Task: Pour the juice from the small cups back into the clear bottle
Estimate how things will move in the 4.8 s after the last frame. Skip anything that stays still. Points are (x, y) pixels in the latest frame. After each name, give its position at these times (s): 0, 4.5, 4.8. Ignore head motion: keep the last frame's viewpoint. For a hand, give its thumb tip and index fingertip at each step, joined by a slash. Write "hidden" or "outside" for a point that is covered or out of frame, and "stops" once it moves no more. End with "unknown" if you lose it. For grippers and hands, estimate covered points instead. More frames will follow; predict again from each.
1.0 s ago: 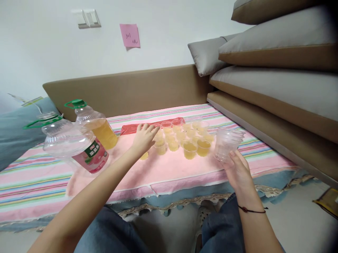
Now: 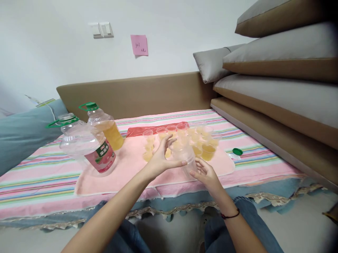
clear bottle with green handle and pink label: (87, 146) (95, 161) (154, 210)
stack of empty clear plastic cups: (184, 155) (232, 138) (232, 138)
clear plastic cup of juice: (209, 150) (221, 170) (221, 173)
left hand: (186, 160)/(175, 137) (96, 174)/(92, 152) (153, 233)/(148, 185)
right hand: (189, 171)/(188, 160) (218, 174)/(222, 158) (216, 176)/(223, 157)

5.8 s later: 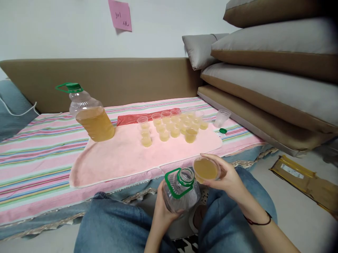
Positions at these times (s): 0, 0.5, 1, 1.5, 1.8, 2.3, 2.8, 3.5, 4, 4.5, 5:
clear plastic cup of juice: (206, 169) (204, 169) (205, 169) (205, 169) (204, 168) (203, 168) (202, 168) (200, 167) stops
right hand: (200, 179)/(200, 156) (200, 182)/(199, 156) (202, 181)/(199, 156) (203, 179)/(198, 156) (204, 178)/(197, 156) (204, 175)/(196, 156) (204, 174)/(195, 156) (203, 173)/(192, 155) (203, 172)/(188, 155) (202, 173)/(187, 156) (201, 172)/(185, 155)

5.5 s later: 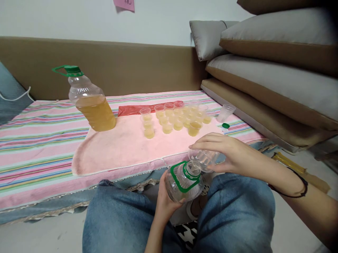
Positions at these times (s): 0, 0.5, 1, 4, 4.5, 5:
clear bottle with green handle and pink label: (184, 183) (184, 182) (181, 183) hidden (182, 176) (180, 176)
clear plastic cup of juice: (203, 158) (201, 161) (194, 161) hidden hidden hidden
right hand: (206, 163)/(190, 151) (204, 160)/(186, 158) (193, 170)/(182, 171) (213, 123)/(217, 116) (189, 131)/(195, 123) (191, 129)/(196, 122)

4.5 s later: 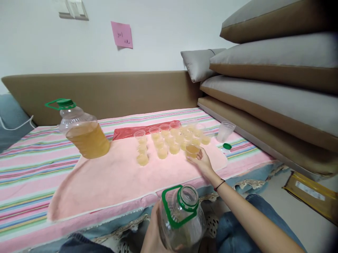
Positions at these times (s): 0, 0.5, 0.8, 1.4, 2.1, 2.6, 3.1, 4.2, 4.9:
clear plastic cup of juice: (192, 152) (195, 154) (199, 162) (200, 186) (199, 189) stops
right hand: (187, 157)/(194, 147) (188, 155)/(195, 145) (193, 165)/(198, 151) (192, 198)/(194, 171) (192, 204)/(192, 173) (194, 203)/(191, 174) (196, 201)/(190, 173) (202, 196)/(189, 172) (202, 195)/(187, 176)

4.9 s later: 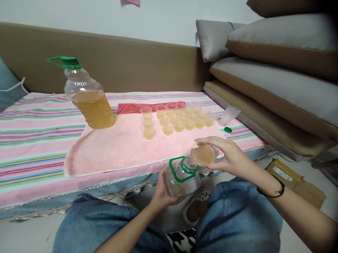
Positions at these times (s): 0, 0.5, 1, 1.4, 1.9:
right hand: (207, 159)/(197, 144) (203, 159)/(194, 143) (201, 158)/(191, 144) (201, 157)/(188, 145) (200, 155)/(186, 148)

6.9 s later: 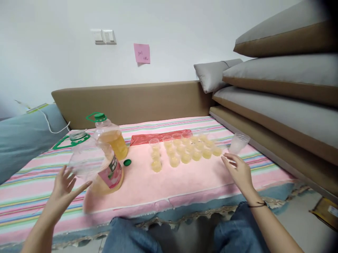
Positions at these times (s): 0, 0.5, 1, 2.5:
small clear cup with a little juice: (217, 150) (217, 150) (221, 147) (215, 141)
left hand: (94, 181)/(71, 163) (159, 170)/(144, 162) (160, 164)/(147, 159) (162, 167)/(147, 161)
right hand: (223, 158)/(222, 157) (217, 153)/(225, 149) (216, 148)/(222, 145) (221, 145)/(215, 135)

